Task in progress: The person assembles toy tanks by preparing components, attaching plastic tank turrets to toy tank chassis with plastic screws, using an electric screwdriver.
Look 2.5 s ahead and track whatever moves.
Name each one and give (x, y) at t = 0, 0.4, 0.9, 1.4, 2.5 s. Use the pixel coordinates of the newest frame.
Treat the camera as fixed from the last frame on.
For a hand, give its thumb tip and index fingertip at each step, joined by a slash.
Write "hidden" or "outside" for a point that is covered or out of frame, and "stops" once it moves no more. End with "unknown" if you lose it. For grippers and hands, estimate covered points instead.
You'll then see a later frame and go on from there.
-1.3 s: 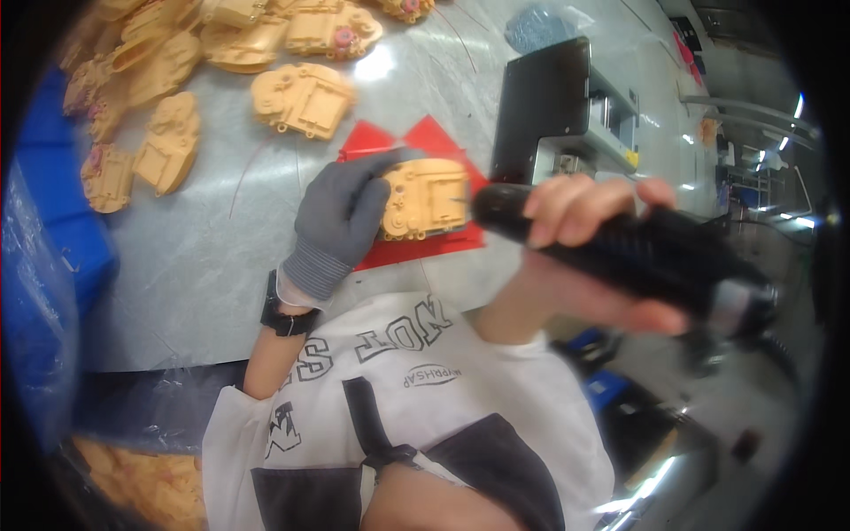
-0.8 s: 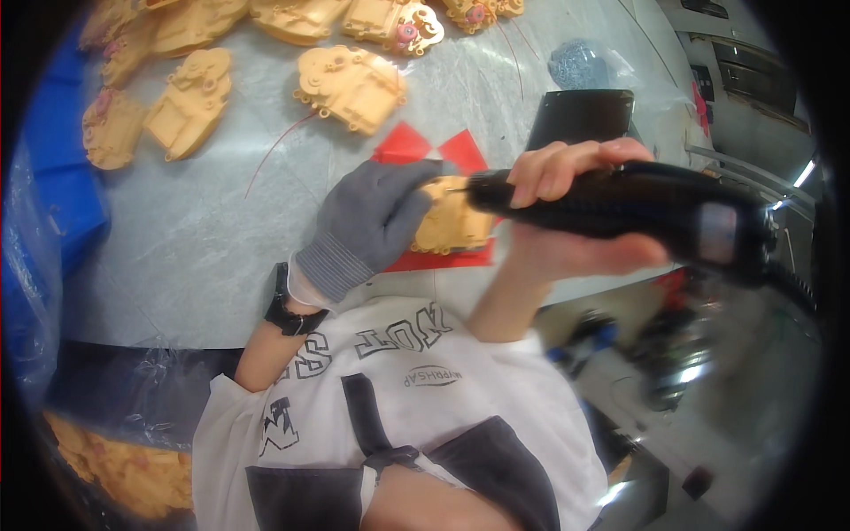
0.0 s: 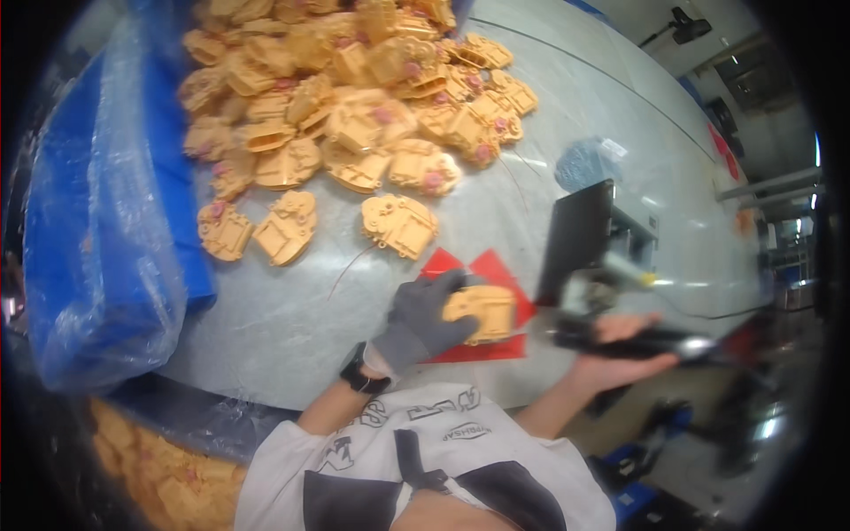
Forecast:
black electric screwdriver: (635, 341) (623, 341) (622, 357) stops
tan plastic toy tank turret: (479, 313) (29, 356) hidden hidden hidden
tan plastic toy tank turret: (286, 226) (286, 226) (283, 221) (480, 324) (493, 319)
left hand: (469, 323)/(458, 278) (68, 403)/(65, 256) (305, 246)/(264, 215) (468, 354)/(479, 311) (487, 343)/(509, 280)

